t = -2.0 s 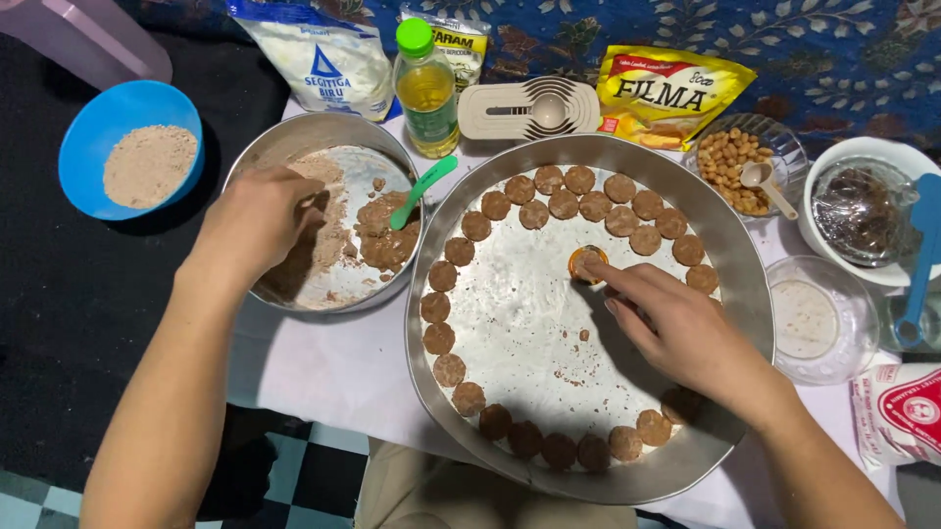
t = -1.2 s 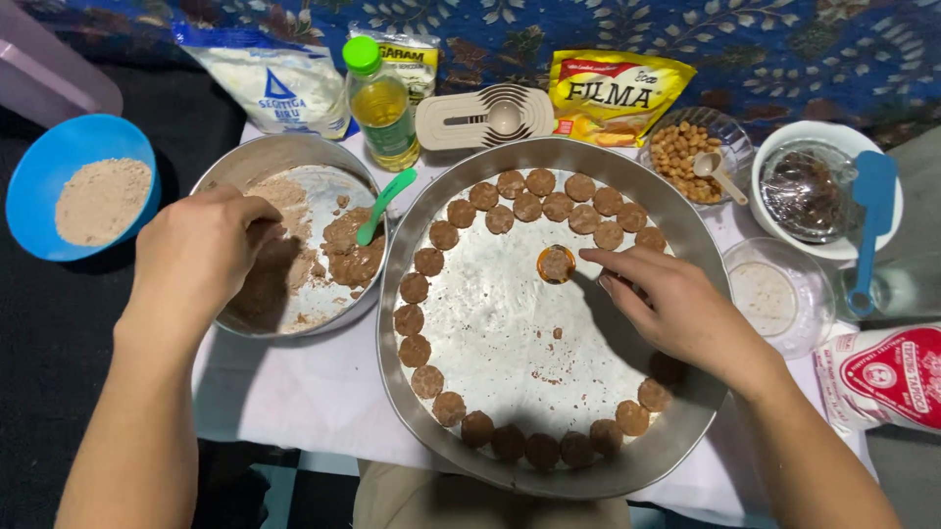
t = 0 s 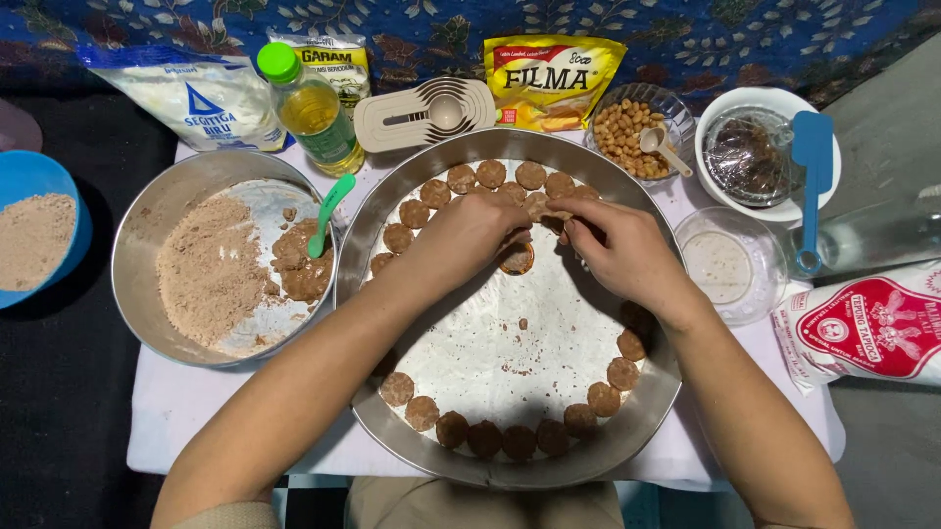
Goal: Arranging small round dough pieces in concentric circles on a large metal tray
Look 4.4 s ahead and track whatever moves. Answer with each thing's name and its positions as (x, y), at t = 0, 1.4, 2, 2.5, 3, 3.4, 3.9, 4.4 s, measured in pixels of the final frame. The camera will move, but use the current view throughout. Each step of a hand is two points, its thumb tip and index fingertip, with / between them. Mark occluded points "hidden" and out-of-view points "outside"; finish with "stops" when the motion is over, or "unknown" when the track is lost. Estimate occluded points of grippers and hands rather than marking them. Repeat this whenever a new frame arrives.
left hand: (525, 235)/(526, 236) (522, 249)/(522, 244) (523, 261)/(521, 256) (504, 246)/(507, 246) (524, 253)/(526, 244) (521, 254)/(522, 248) (490, 219)/(496, 211) (499, 211)/(502, 211)
right hand: (567, 222)/(547, 199) (567, 226)/(546, 207) (567, 229)/(549, 209) (570, 229)/(549, 211) (569, 231)/(548, 211) (569, 233)/(546, 212) (561, 253)/(541, 230) (553, 288)/(519, 260)

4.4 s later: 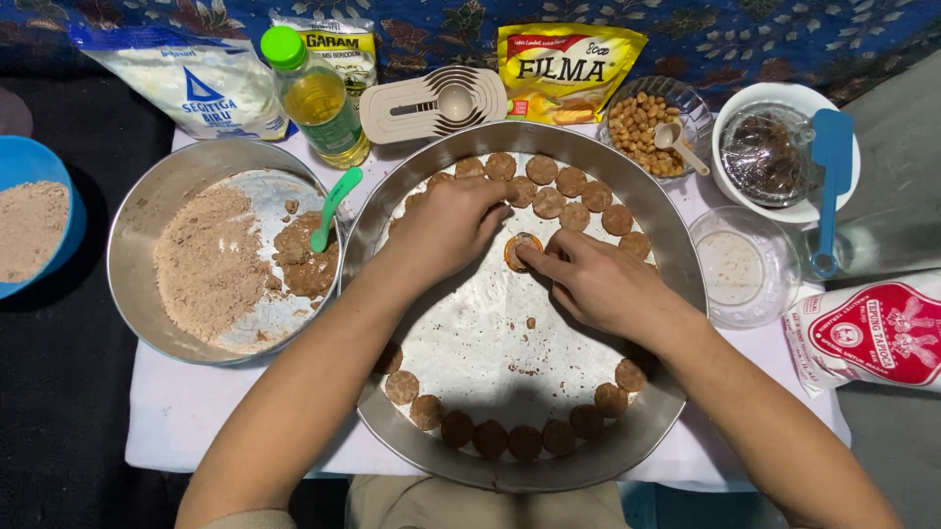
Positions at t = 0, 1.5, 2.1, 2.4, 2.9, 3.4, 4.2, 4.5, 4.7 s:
left hand: (507, 209)/(509, 208) (515, 243)/(518, 232) (523, 234)/(544, 216) (502, 234)/(516, 226) (510, 275)/(519, 233) stops
right hand: (561, 289)/(526, 259) (569, 246)/(552, 225) (562, 256)/(544, 235) (561, 287)/(536, 263) (558, 293)/(531, 270) (562, 286)/(533, 256) (553, 292)/(523, 267) (559, 285)/(531, 256) (559, 283)/(529, 252)

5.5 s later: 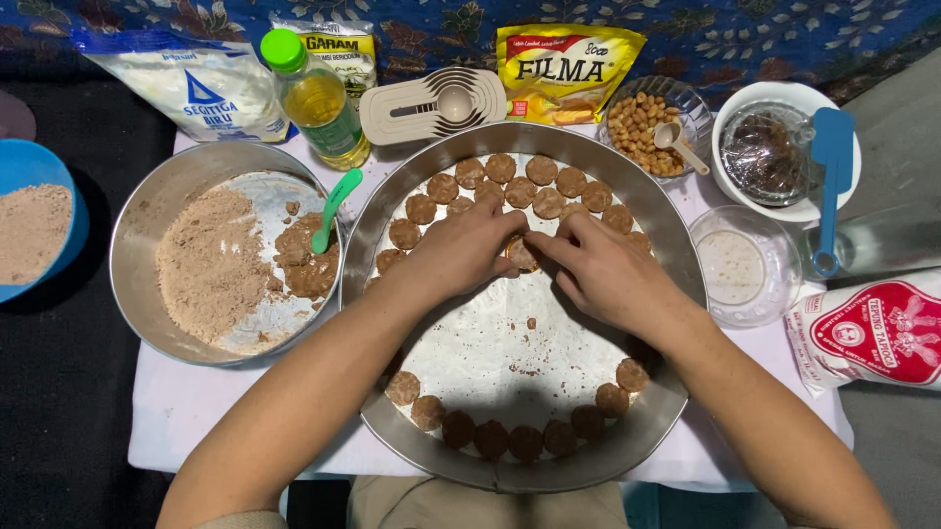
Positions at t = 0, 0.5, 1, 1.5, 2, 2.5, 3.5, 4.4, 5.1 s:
left hand: (511, 272)/(525, 226) (519, 229)/(527, 218) (499, 249)/(507, 238) (505, 225)/(515, 212) (221, 246)/(219, 218) (219, 274)/(223, 272) (511, 252)/(510, 245) (537, 242)/(534, 236) (521, 232)/(535, 240)
right hand: (562, 277)/(535, 242) (567, 256)/(549, 240) (542, 339)/(538, 327) (534, 329)/(526, 321) (550, 331)/(531, 315) (546, 348)/(528, 331) (562, 347)/(545, 335) (570, 343)/(550, 329) (569, 313)/(554, 297)

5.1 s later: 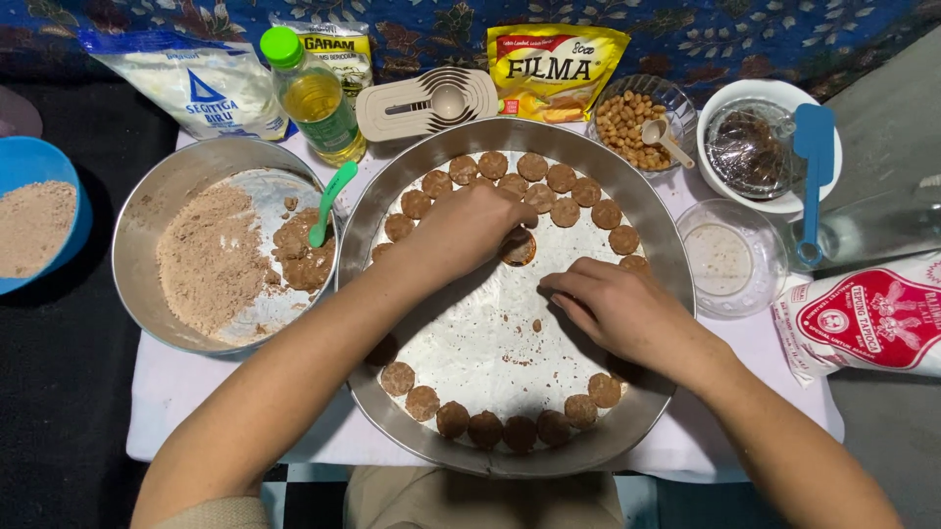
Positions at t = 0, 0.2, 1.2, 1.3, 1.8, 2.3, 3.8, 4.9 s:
left hand: (512, 225)/(526, 233) (513, 230)/(523, 235) (489, 305)/(504, 247) (496, 328)/(501, 255) (521, 331)/(516, 246) (524, 336)/(517, 248) (534, 316)/(523, 243) (517, 326)/(511, 243)
right hand: (559, 301)/(545, 286) (561, 275)/(551, 263) (564, 269)/(519, 241) (563, 273)/(515, 244) (559, 264)/(522, 253) (557, 269)/(524, 252) (568, 263)/(523, 240) (566, 281)/(526, 225)

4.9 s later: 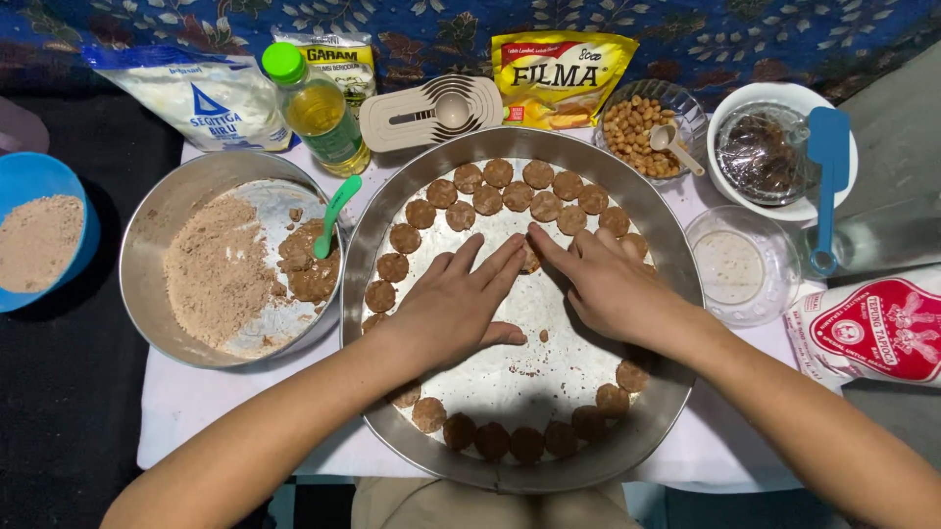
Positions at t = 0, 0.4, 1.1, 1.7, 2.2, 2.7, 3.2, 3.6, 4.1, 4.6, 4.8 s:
left hand: (526, 338)/(520, 253) (521, 336)/(519, 256) (514, 342)/(515, 260) (515, 338)/(515, 260) (519, 332)/(519, 257) (526, 335)/(524, 257) (527, 332)/(524, 257) (483, 254)/(501, 240) (505, 235)/(517, 225) (508, 248)/(515, 247) (504, 247)/(511, 248)
right hand: (576, 292)/(535, 235) (573, 286)/(528, 252) (569, 282)/(525, 248) (536, 278)/(529, 235) (530, 275)/(526, 231) (530, 277)/(519, 232) (532, 277)/(523, 224) (550, 354)/(554, 340) (555, 345)/(553, 342) (580, 344)/(571, 343) (584, 352)/(578, 349)

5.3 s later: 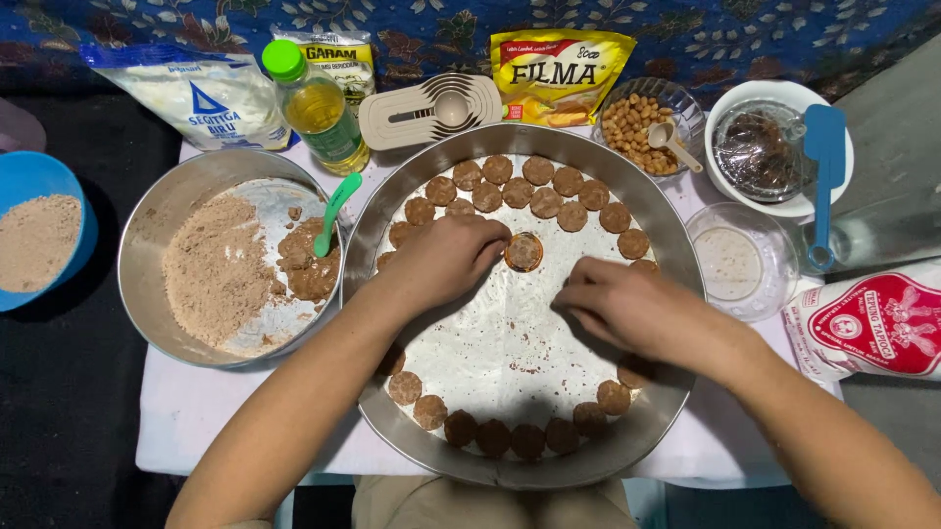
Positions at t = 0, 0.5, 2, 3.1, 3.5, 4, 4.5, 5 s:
left hand: (501, 243)/(506, 243) (495, 236)/(501, 233) (495, 239)/(501, 239) (523, 266)/(512, 235) (512, 239)/(502, 228) (501, 226)/(491, 219) (497, 260)/(503, 252) (496, 268)/(511, 261)
right hand: (576, 314)/(570, 311) (542, 221)/(539, 209) (543, 229)/(546, 219) (526, 245)/(525, 240) (535, 233)/(532, 219) (537, 233)/(541, 232) (535, 249)/(527, 243) (542, 233)/(535, 225)

